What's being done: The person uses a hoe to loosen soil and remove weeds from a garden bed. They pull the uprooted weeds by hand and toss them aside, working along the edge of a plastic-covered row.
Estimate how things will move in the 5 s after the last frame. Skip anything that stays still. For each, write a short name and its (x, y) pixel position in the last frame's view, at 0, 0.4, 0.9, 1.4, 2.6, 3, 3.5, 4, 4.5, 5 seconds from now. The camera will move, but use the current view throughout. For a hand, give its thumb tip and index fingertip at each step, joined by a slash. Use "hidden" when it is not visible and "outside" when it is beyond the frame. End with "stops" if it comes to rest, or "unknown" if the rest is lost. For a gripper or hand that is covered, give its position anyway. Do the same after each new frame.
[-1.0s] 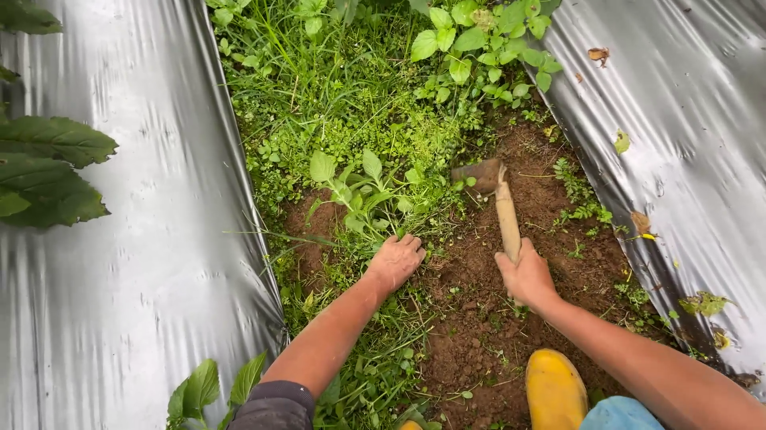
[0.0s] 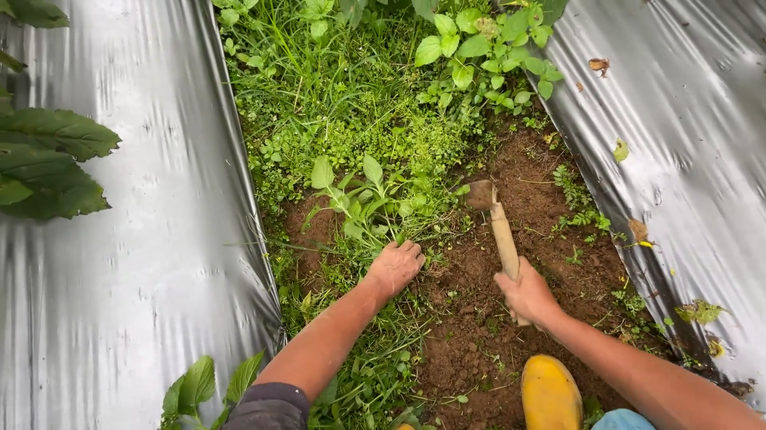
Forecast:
small hoe with wooden handle: (499, 227) (484, 236) (503, 220) (524, 204) (493, 241) (490, 223) (482, 229) (488, 222) (505, 207) (502, 197)
bunch of leafy green weeds: (365, 205) (365, 207) (369, 211) (370, 209) (356, 216) (348, 221) (346, 224) stops
left hand: (414, 265)/(418, 264) (406, 266)/(420, 260) (421, 261)/(439, 243) (420, 267)/(430, 266) (394, 279)/(394, 278) (394, 278)/(394, 278) (393, 280)/(394, 277) stops
right hand: (501, 278)/(505, 278) (483, 283)/(484, 281) (500, 276)/(506, 270) (508, 266)/(515, 263) (492, 285)/(498, 282) (488, 267)/(496, 264) (480, 274)/(487, 270) (481, 269)/(487, 265) (486, 257)/(492, 253) (481, 249)/(489, 245)

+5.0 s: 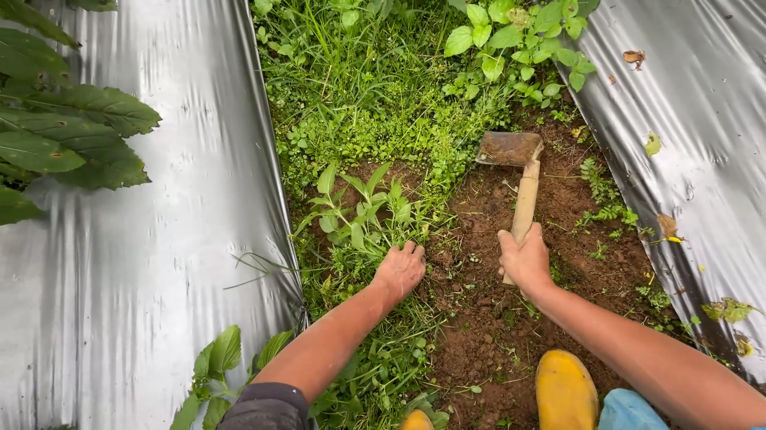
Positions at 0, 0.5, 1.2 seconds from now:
small hoe with wooden handle: (525, 188) (494, 208) (498, 201)
right hand: (501, 238)/(509, 235) (491, 247)/(497, 244) (487, 246)/(490, 241)

